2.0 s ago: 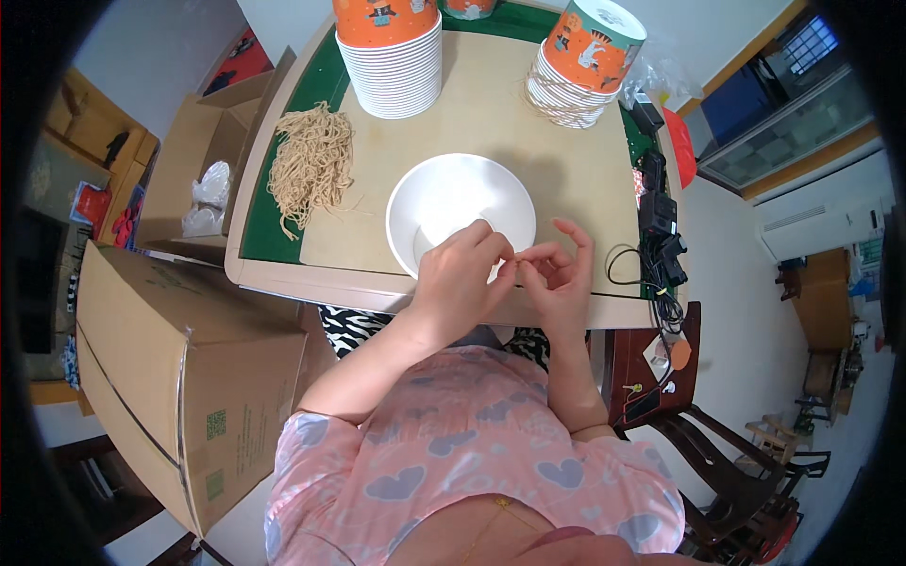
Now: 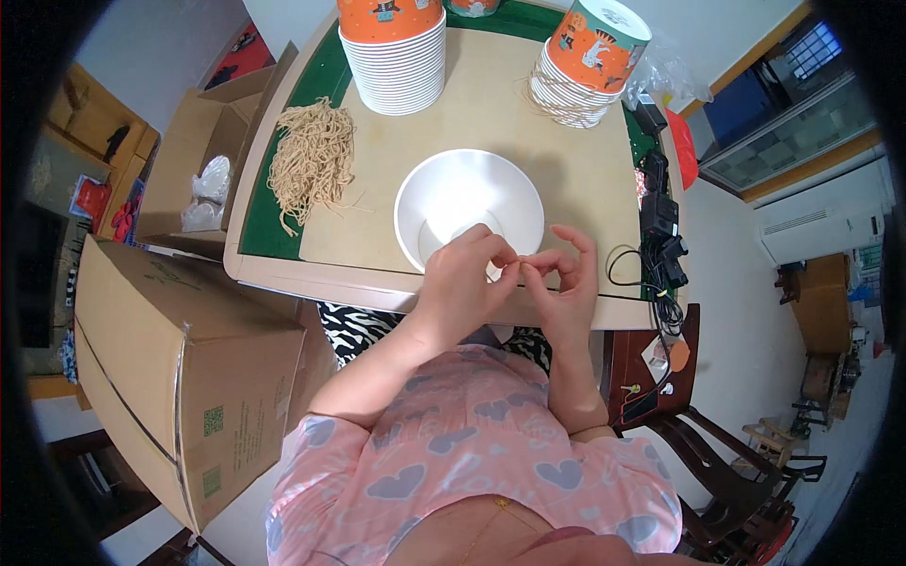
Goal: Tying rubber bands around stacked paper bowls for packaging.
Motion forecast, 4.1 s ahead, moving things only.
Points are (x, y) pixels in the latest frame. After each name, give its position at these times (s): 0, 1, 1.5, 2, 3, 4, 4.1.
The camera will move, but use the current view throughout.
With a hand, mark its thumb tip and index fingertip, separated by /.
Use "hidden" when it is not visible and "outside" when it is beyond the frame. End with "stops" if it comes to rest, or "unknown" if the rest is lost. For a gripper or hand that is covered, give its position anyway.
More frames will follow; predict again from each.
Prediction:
orange paper bowl with white interior: (469, 207) (451, 195) (444, 207) (445, 207) (478, 228) (481, 185) (482, 187)
piece of tan twine: (520, 259) (494, 237) (493, 236) (511, 246) (495, 216) (479, 186) (472, 201)
left hand: (512, 265)/(508, 263) (487, 241)/(483, 239) (483, 236)/(479, 234) (495, 249)/(490, 242) (418, 217)/(424, 208) (466, 243)/(489, 221) (467, 249)/(482, 232)
right hand: (523, 267)/(551, 229) (497, 250)/(501, 237) (501, 247)/(501, 240) (523, 247)/(524, 240) (564, 225)/(564, 222) (498, 267)/(491, 260) (515, 266)/(510, 259)

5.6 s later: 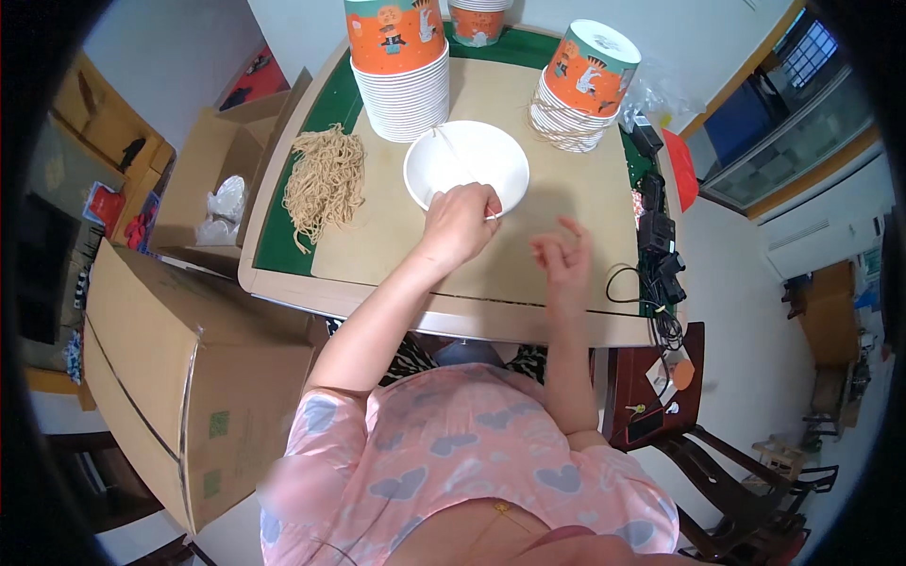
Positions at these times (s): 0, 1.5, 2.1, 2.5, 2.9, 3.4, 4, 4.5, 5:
orange paper bowl with white interior: (466, 168) (466, 193) (466, 193) (466, 193) (466, 193) (466, 193) (469, 186) (466, 186) (461, 183)
piece of tan twine: (454, 156) (436, 193) (433, 213) (432, 219) (431, 222) (430, 213) (430, 192) stops
left hand: (493, 221)/(492, 212) (429, 266)/(433, 241) (495, 292)/(501, 285) (496, 273)/(480, 280) (491, 274)/(483, 280) (494, 262)/(496, 255) (484, 231)/(495, 230) (486, 233)/(496, 228) (489, 223)/(486, 222)
right hand: (552, 234)/(563, 220) (510, 270)/(504, 269) (496, 297)/(487, 292) (493, 290)/(496, 286) (496, 285)/(498, 282) (499, 270)/(500, 269) (496, 246)/(497, 245) (495, 246)/(496, 243) (519, 237)/(522, 229)

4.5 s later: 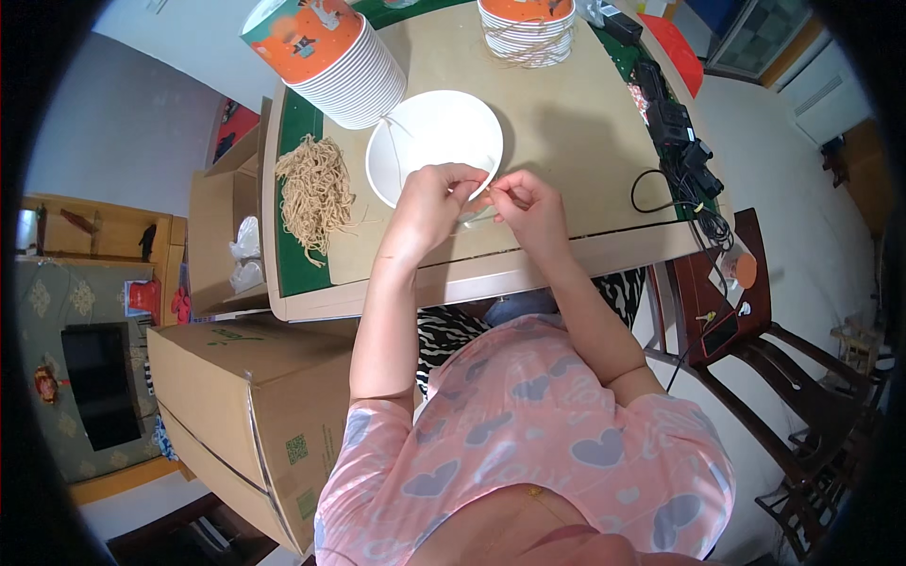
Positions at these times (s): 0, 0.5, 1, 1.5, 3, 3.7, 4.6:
orange paper bowl with white interior: (435, 146) (428, 145) (418, 140) (432, 158) (458, 148) (455, 171) (444, 173)
piece of tan twine: (398, 167) (398, 166) (395, 166) (405, 167) (446, 164) (439, 169) (432, 182)
left hand: (474, 185)/(484, 176) (472, 174)/(470, 174) (480, 180)/(476, 167) (488, 217)/(474, 214) (506, 211)/(489, 209) (492, 239)/(480, 233) (504, 220)/(508, 214)
right hand: (492, 193)/(491, 190) (510, 177)/(510, 167) (488, 168)/(490, 159) (483, 176)/(484, 175) (515, 182)/(516, 181) (504, 209)/(500, 206) (535, 188)/(534, 183)

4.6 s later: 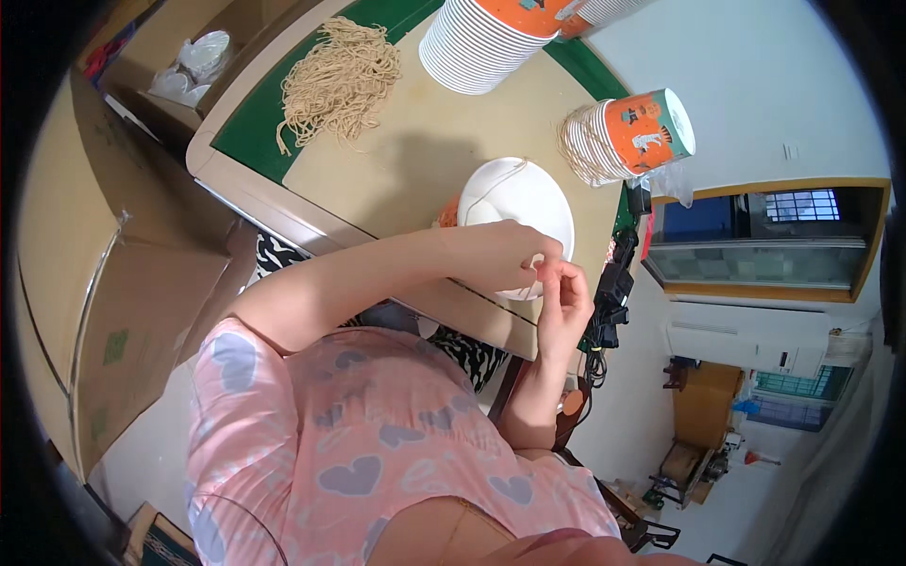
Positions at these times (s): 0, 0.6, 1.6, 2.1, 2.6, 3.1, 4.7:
left hand: (531, 283)/(535, 281) (523, 269)/(524, 272) (534, 270)/(522, 277) (533, 264)/(523, 268) (527, 269)/(521, 262) (527, 265)/(533, 257) (526, 268)/(527, 261)
right hand: (547, 271)/(547, 266) (555, 267)/(554, 264) (540, 276)/(547, 269) (535, 273)/(543, 263) (534, 286)/(542, 267) (537, 274)/(539, 270) (536, 273)/(543, 267)

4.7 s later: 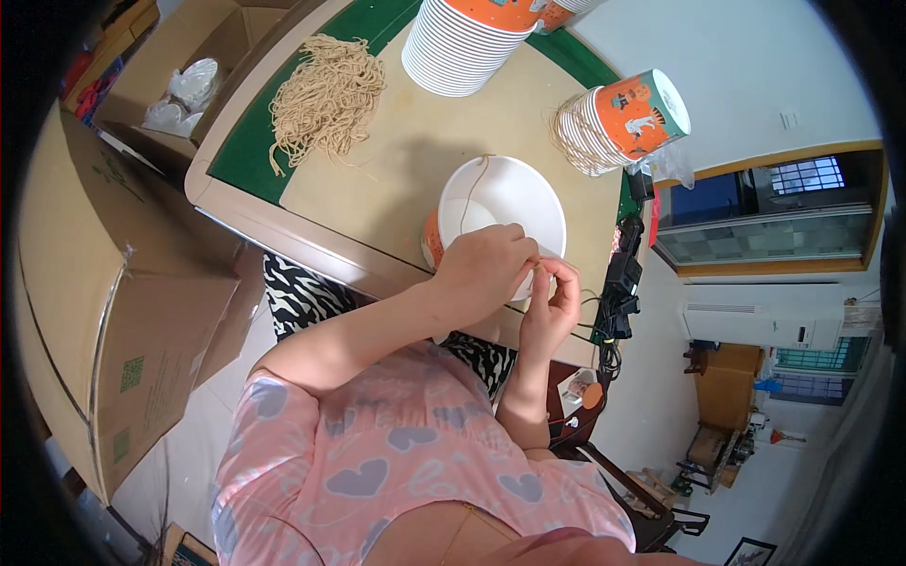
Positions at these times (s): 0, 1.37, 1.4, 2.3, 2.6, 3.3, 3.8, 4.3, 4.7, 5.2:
orange paper bowl with white interior: (500, 214) (501, 210) (502, 209) (492, 203) (491, 206) (479, 191) (483, 212) (510, 240) (723, 87) (643, 112)
piece of tan twine: (466, 207) (470, 203) (470, 203) (486, 200) (491, 203) (480, 184) (598, 127) (683, 95) (726, 82) hidden
left hand: (525, 266)/(525, 259) (524, 252)/(520, 249) (523, 250)/(520, 247) (557, 270)/(552, 266) (563, 275)/(557, 270) (582, 253)/(581, 248) (437, 166)/(431, 169) (451, 186)/(458, 188) (430, 194)/(432, 192) (438, 184)/(440, 176)
right hand: (537, 270)/(543, 263) (529, 262)/(534, 260) (530, 262)/(534, 260) (539, 292)/(551, 283) (553, 289)/(566, 277) (542, 282)/(560, 270) (524, 212)/(518, 205) (583, 228)/(577, 189) (752, 123)/(766, 104) (658, 147)/(669, 108)

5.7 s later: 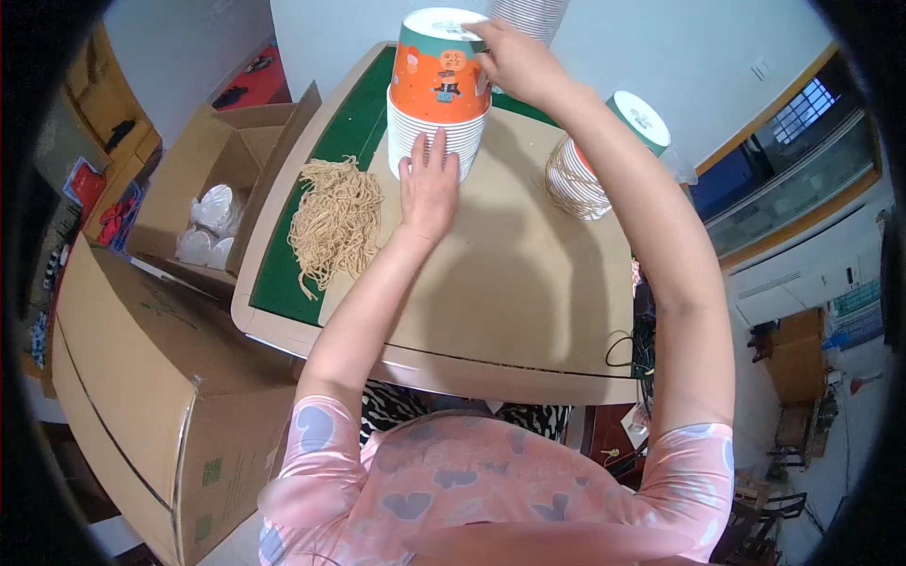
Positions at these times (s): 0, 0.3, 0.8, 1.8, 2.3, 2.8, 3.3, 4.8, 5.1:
orange paper bowl with white interior: (442, 68) (445, 69) (463, 150) (493, 303) (505, 307) stops
piece of tan twine: hidden hidden hidden hidden (363, 280) (385, 319) (413, 352) (511, 407) (510, 405)
left hand: (450, 174)/(452, 161) (442, 178)/(445, 167) (448, 185)/(452, 168) (372, 269)/(368, 265) (369, 295)/(366, 292) (377, 323)/(375, 320) (422, 374)/(422, 368) (503, 417)/(517, 390) (504, 401)/(509, 393)
right hand: (484, 55)/(472, 25) (475, 46)/(475, 40) outside (551, 337)/(551, 326) (507, 401)/(508, 399) (468, 399)/(463, 389) (435, 378)/(434, 365) (519, 412)/(524, 382) (513, 414)/(519, 388)

